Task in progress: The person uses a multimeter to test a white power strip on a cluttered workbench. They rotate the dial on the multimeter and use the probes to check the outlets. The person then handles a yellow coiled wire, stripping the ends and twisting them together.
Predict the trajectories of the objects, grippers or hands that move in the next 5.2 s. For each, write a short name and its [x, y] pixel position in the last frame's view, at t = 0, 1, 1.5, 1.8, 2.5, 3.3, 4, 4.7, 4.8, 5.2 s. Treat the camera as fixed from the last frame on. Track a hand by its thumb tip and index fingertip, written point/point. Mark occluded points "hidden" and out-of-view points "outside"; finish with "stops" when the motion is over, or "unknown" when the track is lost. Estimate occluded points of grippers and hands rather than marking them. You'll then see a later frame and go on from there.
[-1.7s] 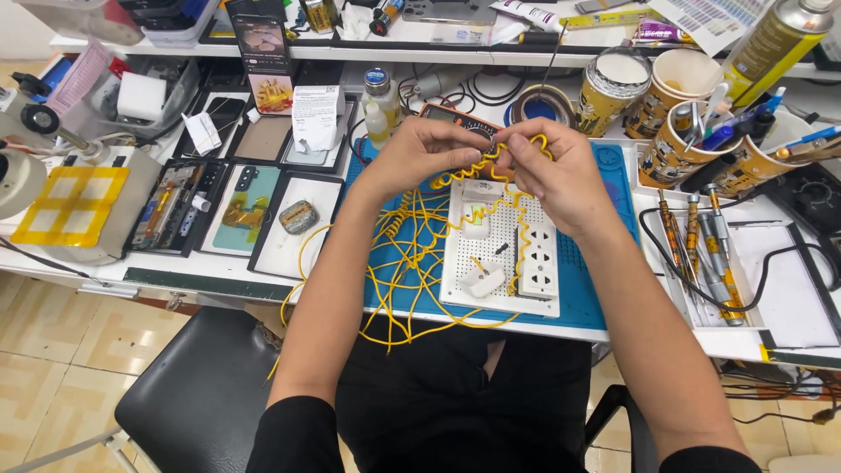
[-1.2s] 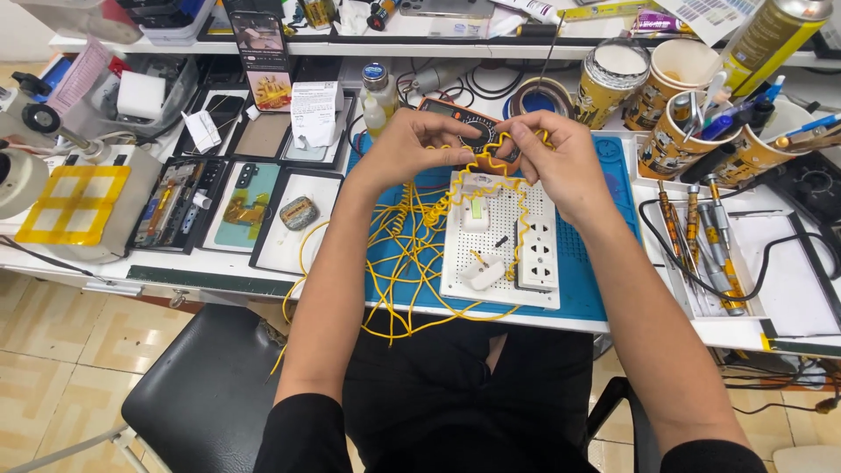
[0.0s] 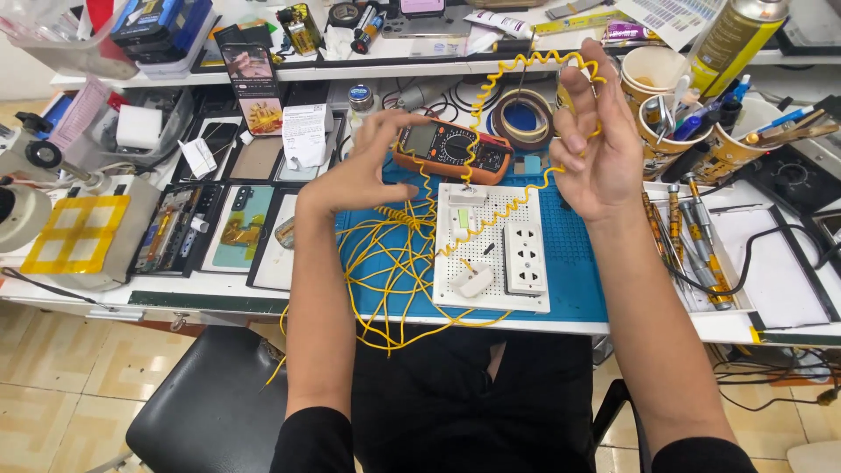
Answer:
yellow coiled wire: [493, 219] [457, 140] [468, 151] [466, 151] [470, 171] [437, 185] [462, 166] [465, 153] [463, 153] [470, 156]
left hand: [410, 191]/[429, 125] [398, 105]/[405, 106] [456, 144]/[461, 129] [461, 145]/[465, 131] [463, 167]/[471, 162] [441, 119]/[422, 103] [465, 152]/[466, 140] [471, 161]/[470, 149] [473, 169]/[472, 152] [469, 156]/[466, 149]
right hand: [603, 88]/[590, 47] [487, 169]/[490, 160] [482, 157]/[469, 160] [485, 157]/[475, 158] [487, 154]/[481, 151] [482, 156]/[479, 155] [472, 168]/[463, 172] [473, 158]/[461, 168] [471, 160]/[459, 170] [482, 165]/[473, 183]

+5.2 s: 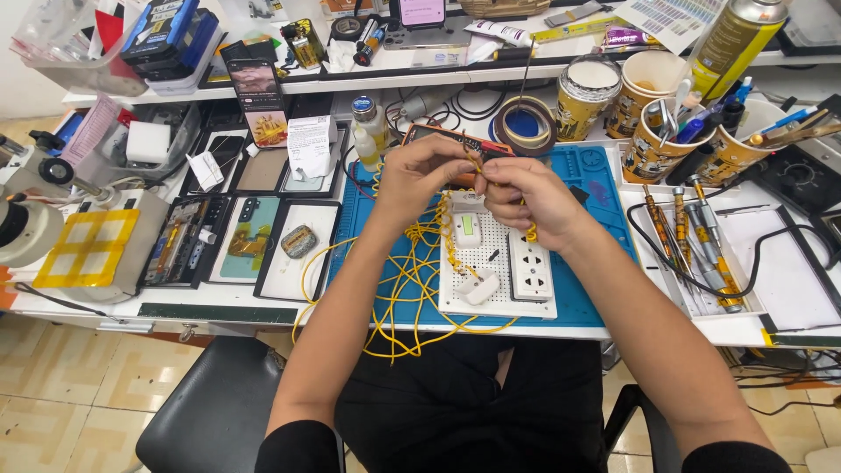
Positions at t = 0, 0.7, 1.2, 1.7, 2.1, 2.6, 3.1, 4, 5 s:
yellow coiled wire: [476, 163] [477, 145] [472, 162] [465, 168] [472, 162] [471, 159] [465, 165] [467, 163] [475, 170]
left hand: [474, 163]/[471, 155] [467, 149]/[467, 139] [463, 155]/[466, 156] [457, 152]/[461, 160] [466, 162]/[464, 152] [457, 147]/[465, 141] [453, 148]/[459, 136] [476, 172]/[472, 162] [479, 185]/[479, 169]
right hand: [488, 171]/[479, 189] [491, 150]/[478, 164] [485, 154]/[472, 165] [481, 165]/[470, 189] [474, 172]/[466, 171] [491, 163]/[477, 176] [479, 168]/[473, 167] [479, 173]/[468, 178] [486, 160]/[485, 174]

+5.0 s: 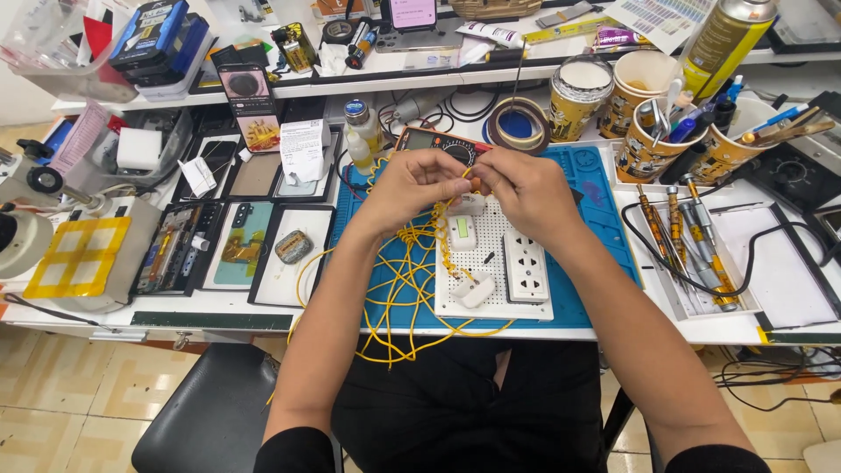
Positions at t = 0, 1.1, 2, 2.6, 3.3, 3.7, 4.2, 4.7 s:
yellow coiled wire: [468, 172] [471, 182] [457, 170] [459, 166] [446, 176] [450, 171] [452, 163] [464, 154]
left hand: [471, 188]/[471, 171] [458, 166]/[464, 172] [463, 157]/[467, 157] [452, 149]/[456, 136] [413, 131]/[434, 135] [432, 145]/[441, 129] [424, 133]/[431, 111] [458, 158]/[454, 146]
right hand: [478, 163]/[477, 176] [478, 191]/[469, 209] [466, 178]/[457, 179] [469, 172]/[459, 181] [469, 184]/[458, 203] [466, 180]/[458, 201] [467, 170]/[454, 189] [477, 162]/[467, 157]

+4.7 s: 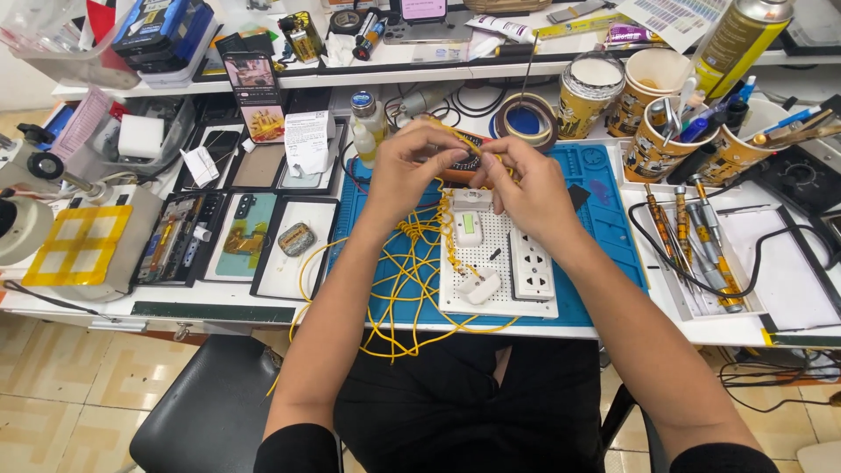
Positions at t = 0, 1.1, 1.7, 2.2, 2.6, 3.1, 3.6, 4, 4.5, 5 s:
yellow coiled wire: [474, 150] [473, 157] [485, 160] [482, 173] [477, 172] [470, 156] [468, 159] [474, 191] [476, 192] [485, 153]
left hand: [469, 154]/[465, 141] [462, 153]/[470, 150] [466, 166]/[477, 160] [463, 172]/[471, 171] [458, 157]/[467, 158] [482, 168]/[467, 168] [462, 150]/[462, 147] [480, 178]/[499, 169] [488, 168]/[498, 162] [457, 162]/[473, 152]
right hand: [488, 158]/[477, 153] [487, 163]/[482, 162] [498, 152]/[493, 167] [502, 152]/[496, 176] [490, 170]/[491, 202] [481, 165]/[468, 150] [485, 169]/[480, 155] [514, 139]/[498, 144] [506, 140]/[495, 133] [505, 147]/[498, 149]

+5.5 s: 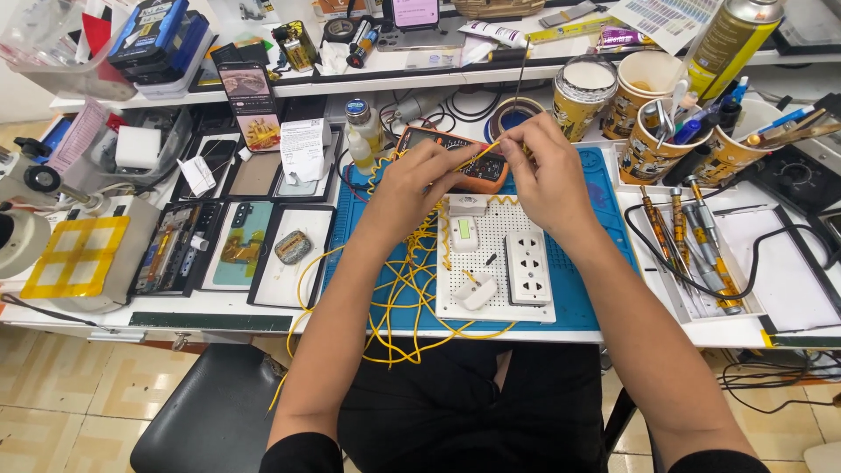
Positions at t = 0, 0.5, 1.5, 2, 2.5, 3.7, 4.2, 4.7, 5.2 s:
yellow coiled wire: [478, 156] [476, 158] [462, 172] [458, 171] [460, 166] [461, 175] [477, 180] [466, 163] [466, 165]
left hand: [459, 173]/[477, 146] [437, 157]/[441, 125] [455, 163]/[467, 169] [435, 140]/[451, 147] [453, 159]/[454, 142] [424, 136]/[457, 144] [473, 197]/[491, 178] [449, 172]/[468, 157] [459, 176]/[467, 158]
right hand: [508, 136]/[500, 146] [509, 137]/[495, 144] [474, 173]/[470, 187] [466, 177]/[456, 169] [474, 168]/[466, 159] [491, 156]/[497, 133] [492, 159]/[494, 139] [484, 163]/[490, 136] [473, 171]/[470, 161]

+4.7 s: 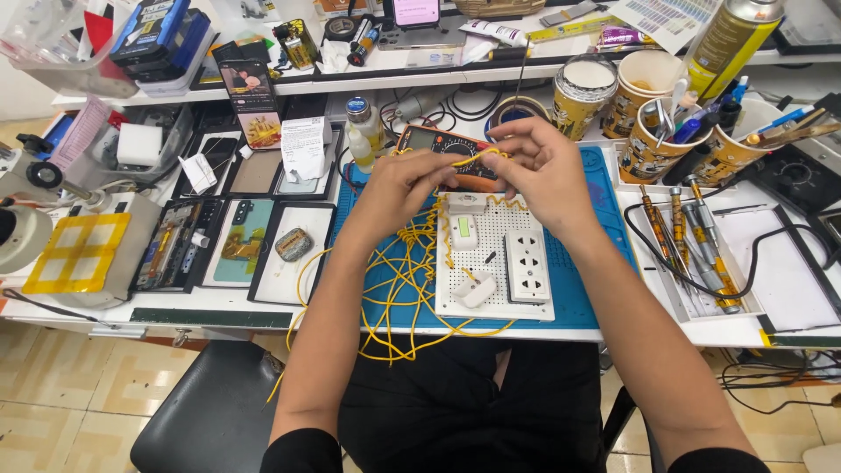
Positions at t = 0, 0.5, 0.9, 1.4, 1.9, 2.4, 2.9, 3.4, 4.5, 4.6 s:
left hand: [451, 169]/[470, 154] [461, 174]/[469, 155] [449, 159]/[458, 158] [458, 176]/[468, 177] [449, 159]/[460, 156] [455, 171]/[454, 167] [464, 171]/[466, 154] [470, 165]/[468, 147] [448, 163]/[451, 158] [449, 168]/[450, 164]
right hand: [486, 160]/[492, 134] [475, 168]/[472, 158] [477, 165]/[468, 168] [485, 171]/[481, 183] [483, 176]/[474, 159] [472, 176]/[468, 170] [479, 164]/[477, 149] [490, 148]/[482, 140] [484, 158]/[468, 154] [485, 160]/[469, 161]

